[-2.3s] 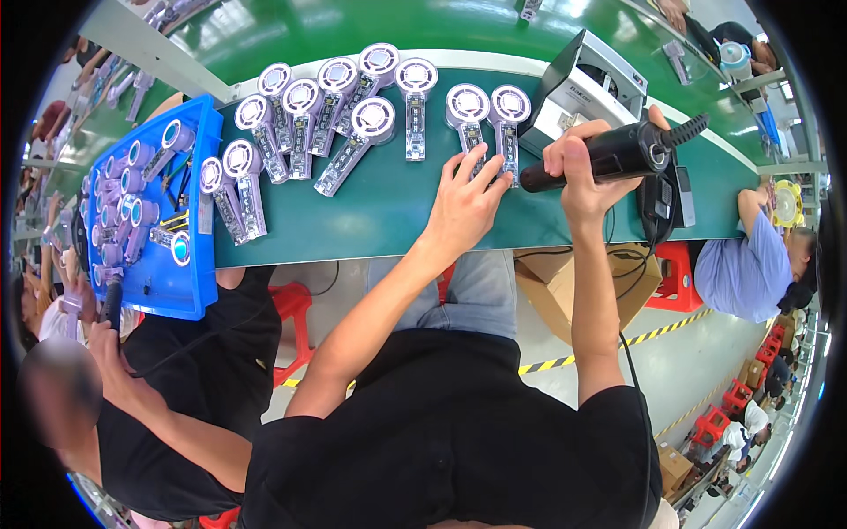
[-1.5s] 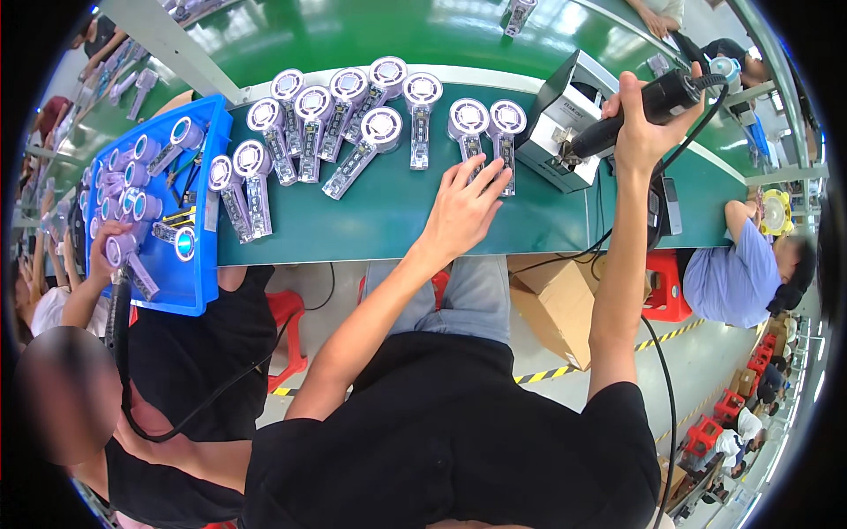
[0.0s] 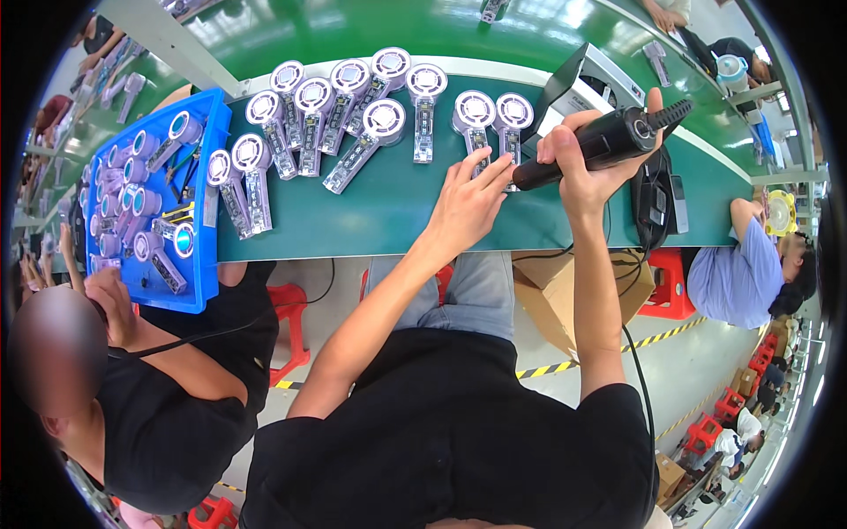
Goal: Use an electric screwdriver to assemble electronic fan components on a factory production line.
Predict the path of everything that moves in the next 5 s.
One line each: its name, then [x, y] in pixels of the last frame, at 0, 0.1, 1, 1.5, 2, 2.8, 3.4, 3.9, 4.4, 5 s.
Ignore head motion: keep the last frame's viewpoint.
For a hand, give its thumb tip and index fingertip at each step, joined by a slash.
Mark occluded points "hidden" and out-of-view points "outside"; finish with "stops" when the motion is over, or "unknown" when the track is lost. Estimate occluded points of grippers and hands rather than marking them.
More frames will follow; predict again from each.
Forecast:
black electric screwdriver: [596, 145] [593, 145] [651, 137] [647, 111] [594, 147] [581, 161] [578, 189] [567, 188] [659, 117] [632, 111]
left hand: [500, 196]/[510, 170] [499, 196]/[511, 168] [483, 205]/[503, 167] [479, 173]/[473, 156] [482, 173]/[477, 163] stops
right hand: [551, 125]/[643, 89] [547, 127]/[641, 88] [615, 97]/[696, 80] [635, 69]/[701, 60] [561, 126]/[651, 89] [548, 145]/[625, 104] [552, 203]/[540, 172] [516, 203]/[556, 145] [647, 77]/[735, 87] [638, 69]/[682, 59]

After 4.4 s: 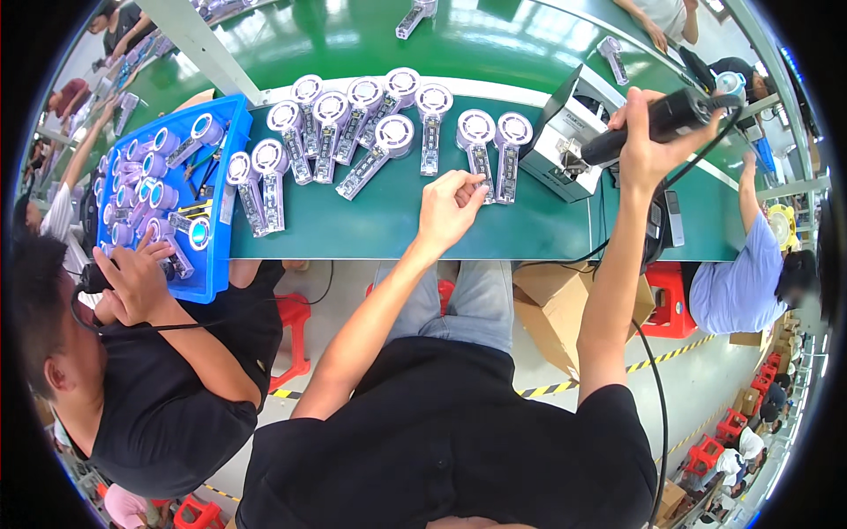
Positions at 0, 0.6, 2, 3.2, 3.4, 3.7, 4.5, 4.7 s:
black electric screwdriver: [643, 128] [621, 126] [553, 165] [549, 169] [549, 170] [544, 178] [518, 180] [521, 179]
lilac handheld fan: [478, 149] [474, 150] [471, 151] [473, 151] [472, 151] [471, 148] [458, 153] [458, 156]
right hand: [631, 92]/[714, 94] [625, 86]/[667, 74] [514, 150]/[592, 107] [511, 155]/[589, 112] [504, 159]/[584, 113] [499, 169]/[571, 128] [486, 206]/[510, 140] [503, 191]/[526, 138]

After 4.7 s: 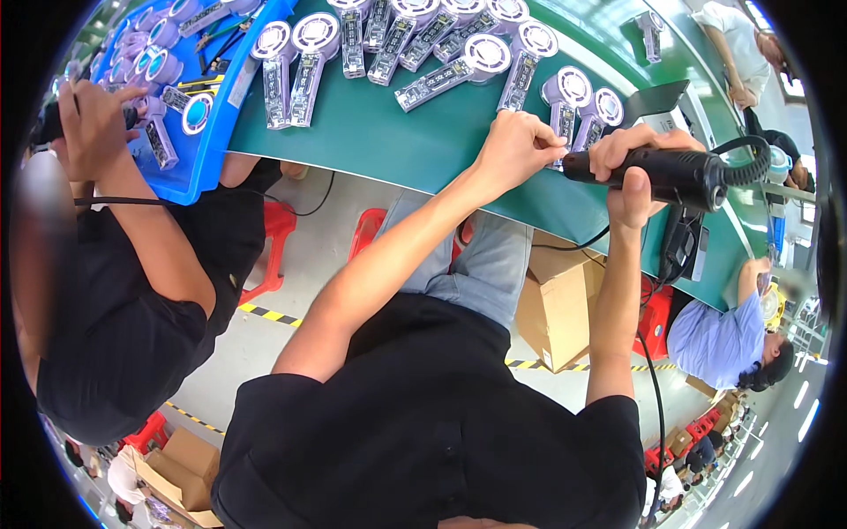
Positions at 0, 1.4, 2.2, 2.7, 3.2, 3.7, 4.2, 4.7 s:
black electric screwdriver: [648, 173] [674, 264] [677, 258] [675, 248] [687, 265] [739, 184] [709, 162] [691, 154]
lilac handheld fan: [565, 111] [564, 82] outside stops
lilac handheld fan: [600, 119] [597, 102] outside stops
lilac handheld fan: outside outside outside outside [619, 3] [698, 145] [733, 138] hidden
lilac handheld fan: [651, 34] [651, 34] [651, 34] [651, 34] [642, 21] [645, 139] [612, 141] hidden
left hand: [560, 149]/[559, 140] [565, 137]/[574, 90] outside outside [585, 30]/[567, 4] [556, 168]/[552, 147] [543, 191]/[574, 160] unknown
right hand: [632, 177]/[662, 133] [678, 254]/[696, 251] [670, 273]/[694, 257] [642, 251]/[675, 228] [699, 280]/[692, 249] [776, 221]/[749, 153] [771, 181]/[727, 132] [751, 204]/[705, 121]

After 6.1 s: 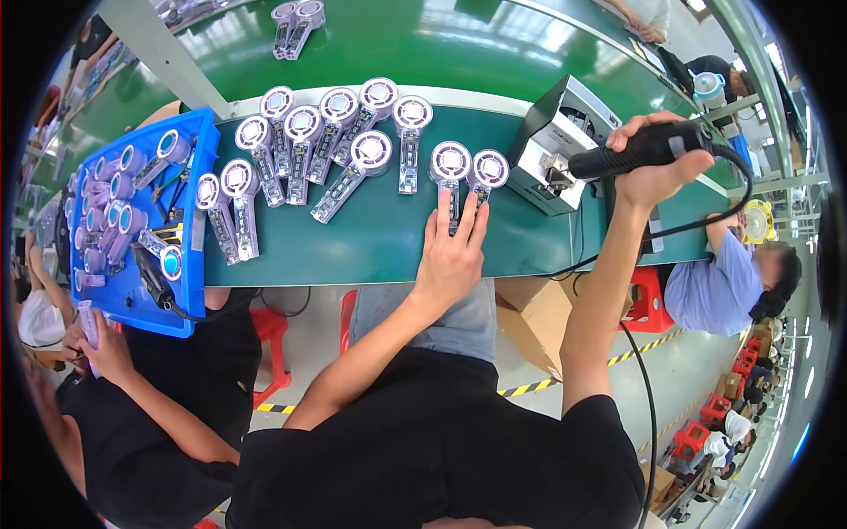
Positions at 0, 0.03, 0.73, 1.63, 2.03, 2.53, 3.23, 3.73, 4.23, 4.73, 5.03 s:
black electric screwdriver: [641, 149] [638, 148] [618, 155] [602, 154] [626, 150] [636, 166] [636, 159] [602, 145] [554, 148] [601, 162] [664, 164]
right hand: [708, 167]/[637, 116] [708, 164]/[639, 115] [695, 154]/[629, 118] [685, 141]/[619, 117] [704, 156]/[640, 112] [716, 179]/[650, 126] [717, 174]/[651, 117] [678, 121]/[616, 101] [648, 159]/[558, 108] [706, 230]/[644, 125] [728, 230]/[702, 147]

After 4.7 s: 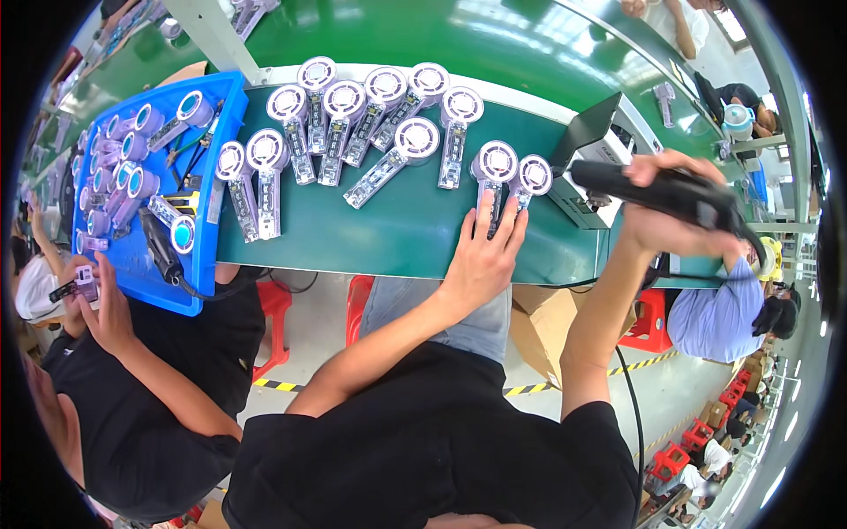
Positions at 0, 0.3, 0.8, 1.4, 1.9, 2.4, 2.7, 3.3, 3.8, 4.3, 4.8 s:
black electric screwdriver: [655, 193] [704, 203] [671, 176] [619, 173] [606, 169] [598, 181] [602, 206] [690, 184] [670, 171] [626, 174] [596, 160]
right hand: [737, 279]/[702, 168] [752, 279]/[741, 194] [747, 186]/[690, 135] [712, 213]/[636, 135] [683, 206]/[601, 133] [659, 227]/[585, 149] [657, 268]/[590, 172] [762, 219]/[710, 147] [741, 179]/[686, 134] [717, 208]/[650, 136] [690, 190]/[605, 119]

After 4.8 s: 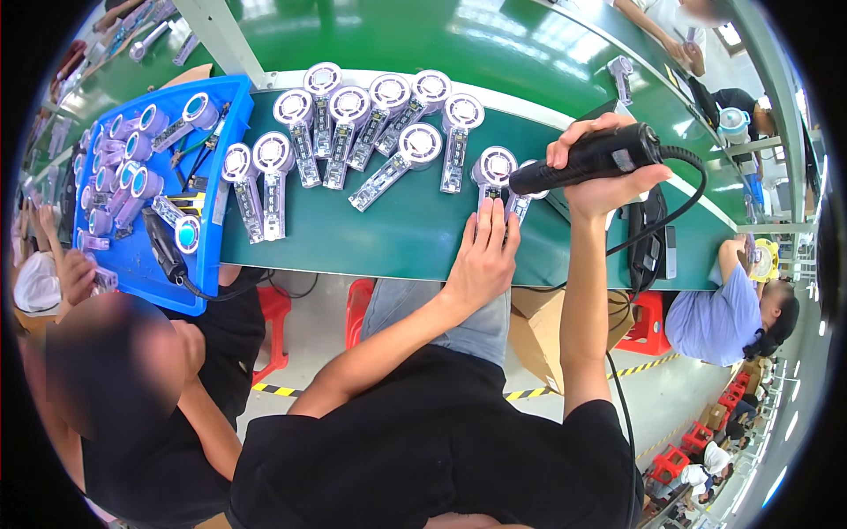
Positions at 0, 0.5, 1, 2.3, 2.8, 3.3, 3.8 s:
black electric screwdriver: [586, 160] [570, 163] [583, 176] [597, 161] [558, 147] [538, 152] [669, 187]
right hand: [678, 185]/[594, 120] [641, 195]/[565, 137] [630, 215]/[566, 138] [678, 186]/[596, 121] [621, 162]/[535, 113] [580, 184]/[510, 126] [730, 214]/[677, 151]

